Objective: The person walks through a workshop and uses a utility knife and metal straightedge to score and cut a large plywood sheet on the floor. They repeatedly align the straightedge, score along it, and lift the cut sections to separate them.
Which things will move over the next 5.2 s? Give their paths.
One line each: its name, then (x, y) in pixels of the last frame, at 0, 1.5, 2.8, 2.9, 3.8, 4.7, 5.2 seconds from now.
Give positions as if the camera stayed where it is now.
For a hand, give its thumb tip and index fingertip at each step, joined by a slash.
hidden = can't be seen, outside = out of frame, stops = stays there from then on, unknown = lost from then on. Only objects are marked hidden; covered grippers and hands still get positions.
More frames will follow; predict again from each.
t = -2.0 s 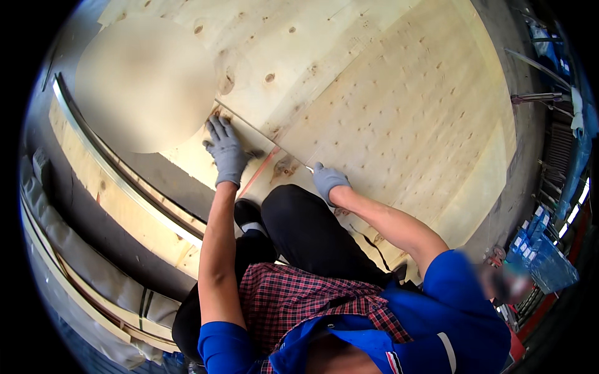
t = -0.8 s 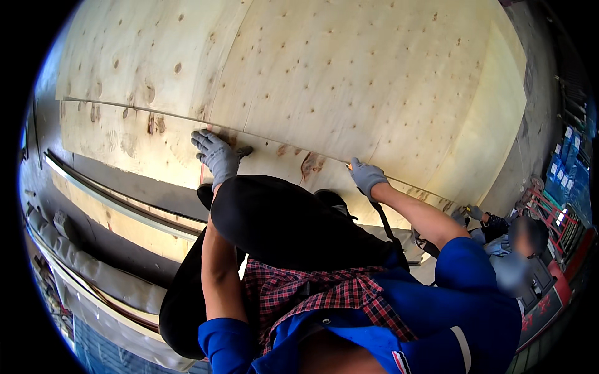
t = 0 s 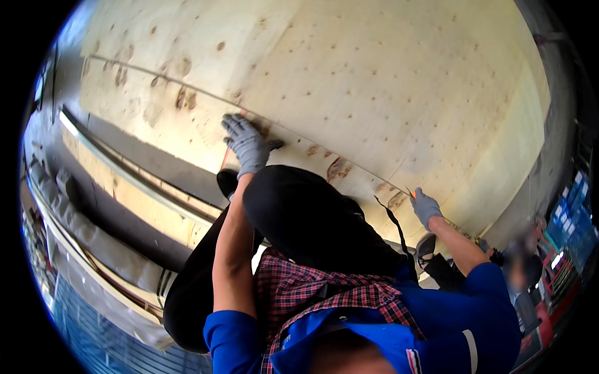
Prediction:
orange utility knife: (414, 195) (353, 158) (228, 66) (254, 86) (210, 63) (185, 60) (219, 67)
left hand: (275, 140)/(233, 114) (259, 128)/(240, 112) (223, 112)/(183, 97) (221, 117)/(177, 106) stops
right hand: (413, 198)/(418, 194) (352, 161)/(360, 157) (197, 68)/(206, 66) (223, 87)/(233, 84) (189, 75)/(195, 71) (166, 68)/(175, 69) (189, 73)/(200, 70)

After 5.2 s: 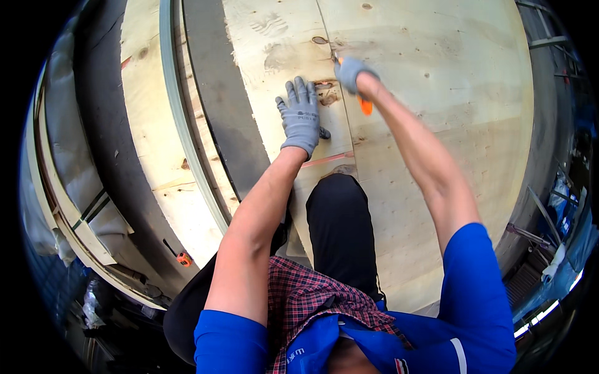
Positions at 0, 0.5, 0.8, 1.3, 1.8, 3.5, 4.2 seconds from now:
orange utility knife: (357, 91) (390, 238) (426, 151) outside outside outside (331, 14)
left hand: (324, 130)/(310, 84) (298, 58)/(304, 12) (287, 21)/outside outside outside stops
right hand: (336, 64)/(337, 70) (382, 227)/(386, 228) (415, 136)/(420, 145) outside outside outside (330, 13)/(339, 21)

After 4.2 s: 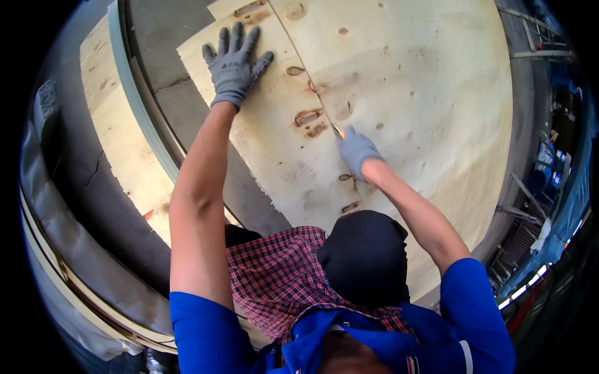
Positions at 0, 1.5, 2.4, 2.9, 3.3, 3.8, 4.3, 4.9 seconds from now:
orange utility knife: (343, 137) (337, 120) (367, 209) (385, 260) (383, 198) (325, 123) (340, 101) (365, 202)
long metal straightedge: (166, 161) (166, 161) (166, 161) (166, 161) (166, 161) (233, 247) (246, 259) (243, 269)
left hand: (269, 54)/(257, 28) (298, 81)/(277, 56) (297, 79)/(275, 53) (294, 81)/(273, 55) (290, 84)/(268, 56) (203, 191)/(178, 190) (234, 228)/(215, 230) (243, 253)/(224, 251)
right hand: (344, 141)/(351, 142) (332, 121)/(341, 121) (364, 213)/(372, 212) (384, 261)/(386, 260) (374, 194)/(378, 192) (311, 122)/(316, 109) (329, 96)/(338, 93) (348, 191)/(348, 177)

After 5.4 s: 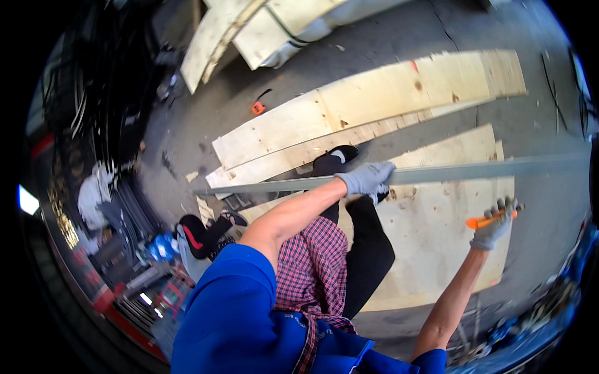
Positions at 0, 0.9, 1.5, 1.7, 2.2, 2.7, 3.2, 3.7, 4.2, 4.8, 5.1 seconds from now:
orange utility knife: (492, 218) (533, 292) hidden hidden hidden hidden (497, 286) (465, 246) (455, 229) (456, 231) (450, 220)
long metal straightedge: (370, 178) (379, 263) (414, 329) (441, 332) (450, 354) (400, 350) (366, 302) (362, 270) (358, 263) (387, 235) (388, 228)
left hand: (388, 188)/(390, 171) (422, 259)/(429, 247) (472, 311)/(474, 311) (507, 323)/(511, 321) (529, 356)/(535, 353) (478, 330)/(483, 325) (401, 278)/(403, 276) (371, 244)/(372, 241) (353, 231)/(352, 228) (389, 223)/(387, 215) (386, 221)/(383, 215)
right hand: (513, 202)/(508, 198) (563, 265)/(561, 251) unknown

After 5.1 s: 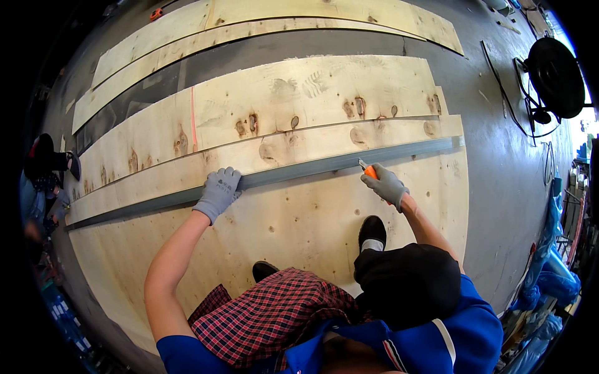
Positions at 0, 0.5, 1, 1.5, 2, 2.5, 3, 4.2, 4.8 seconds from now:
orange utility knife: (373, 175) (461, 156) (451, 179) stops
long metal straightedge: (232, 183) (241, 182) (174, 222) (119, 294) stops
left hand: (239, 194)/(235, 178) (245, 193)/(240, 177) (254, 187)/(251, 175) (289, 147)/(289, 136) (295, 167)/(293, 154) (305, 176)/(304, 162) (300, 184)/(299, 170) (296, 194)/(296, 184) (293, 193)/(294, 187)
right hand: (364, 177)/(371, 175) (453, 156)/(460, 157) (390, 103)/(396, 90) (328, 45)/(316, 25) (299, 94)/(294, 79) (323, 98)/(322, 86) (311, 101)/(311, 90) (317, 106)/(317, 94) (318, 111)/(318, 101)

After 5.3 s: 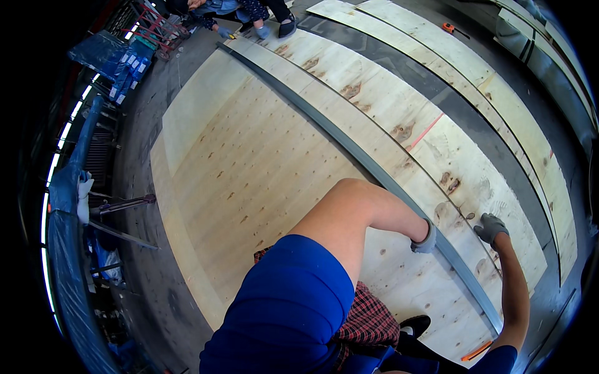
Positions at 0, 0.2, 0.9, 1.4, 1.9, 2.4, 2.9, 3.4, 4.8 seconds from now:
right hand: (476, 230)/(485, 221) (475, 230)/(485, 221) (473, 232)/(484, 222) (474, 234)/(483, 223) (473, 237)/(484, 227) (470, 238)/(482, 230) stops

